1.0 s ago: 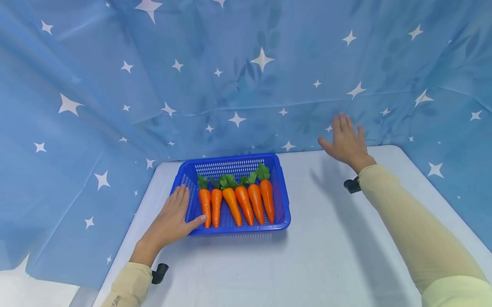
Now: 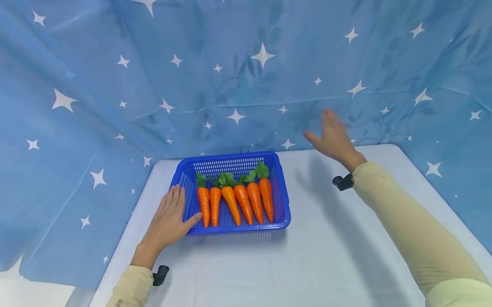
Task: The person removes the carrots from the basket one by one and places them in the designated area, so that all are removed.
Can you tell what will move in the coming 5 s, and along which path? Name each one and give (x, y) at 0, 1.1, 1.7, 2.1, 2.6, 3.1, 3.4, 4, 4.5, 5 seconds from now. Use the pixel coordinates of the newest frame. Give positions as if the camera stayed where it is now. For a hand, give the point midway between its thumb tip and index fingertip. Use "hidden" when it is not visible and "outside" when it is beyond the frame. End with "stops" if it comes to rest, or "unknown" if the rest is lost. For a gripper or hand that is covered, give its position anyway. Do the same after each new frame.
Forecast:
right hand: (320, 121) (276, 132) (262, 148) (258, 157) (258, 166) (258, 173) (256, 178) (262, 182) stops

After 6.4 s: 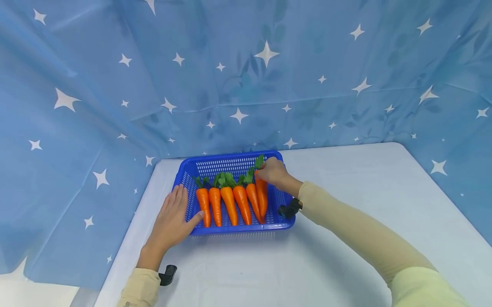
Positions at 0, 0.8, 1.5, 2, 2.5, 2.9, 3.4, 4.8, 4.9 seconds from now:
orange carrot with green leaves: (261, 189) (275, 176) (299, 171) (307, 176) (305, 184) (304, 191) (305, 194) (301, 186) (301, 186)
right hand: (266, 177) (277, 158) (300, 156) (308, 162) (307, 172) (305, 179) (305, 182) (315, 158) (314, 156)

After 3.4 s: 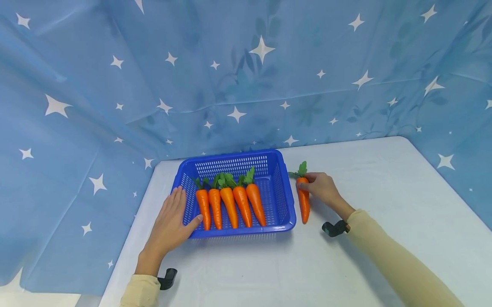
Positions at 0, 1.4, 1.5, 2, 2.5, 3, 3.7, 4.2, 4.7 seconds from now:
orange carrot with green leaves: (304, 196) (290, 186) stops
right hand: (306, 180) (316, 156) (315, 154) (309, 144) (297, 138) (288, 135) (268, 149) (261, 155) (256, 159)

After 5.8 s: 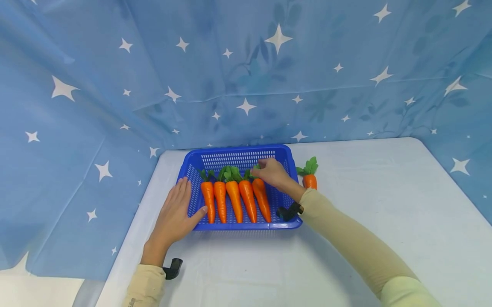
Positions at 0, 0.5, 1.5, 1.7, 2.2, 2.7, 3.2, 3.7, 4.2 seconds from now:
orange carrot with green leaves: (261, 197) (261, 197) (262, 197) (263, 196) (261, 196) (261, 196) (261, 194) (260, 192) (262, 187)
right hand: (258, 167) (260, 172) (261, 187) (262, 186) (261, 186) (262, 185) (261, 184) (260, 179) (262, 170)

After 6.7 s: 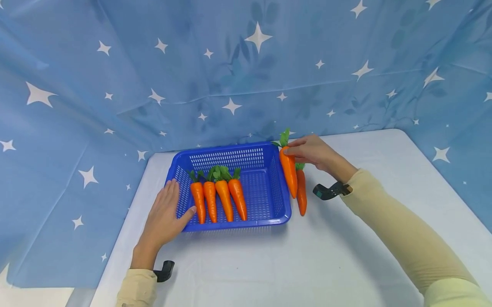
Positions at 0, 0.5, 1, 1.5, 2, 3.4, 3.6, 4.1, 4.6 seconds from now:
orange carrot with green leaves: (289, 168) (300, 168) (310, 170) (315, 170) (315, 175) (311, 185) stops
right hand: (290, 150) (301, 151) (312, 151) (318, 155) (318, 159) (315, 168) (317, 167) (321, 160) (319, 150)

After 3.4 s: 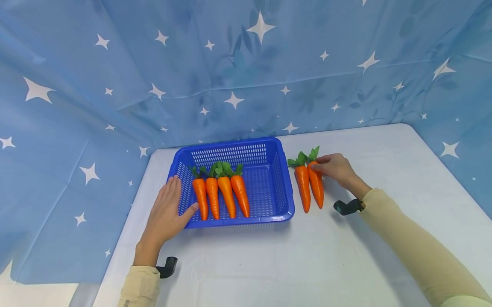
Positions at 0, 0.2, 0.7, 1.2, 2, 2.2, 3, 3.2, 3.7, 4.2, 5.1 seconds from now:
right hand: (319, 164) (321, 163) (325, 156) (323, 145) (316, 132) (314, 131) (293, 126) (288, 126) (275, 130) (262, 134) (243, 148)

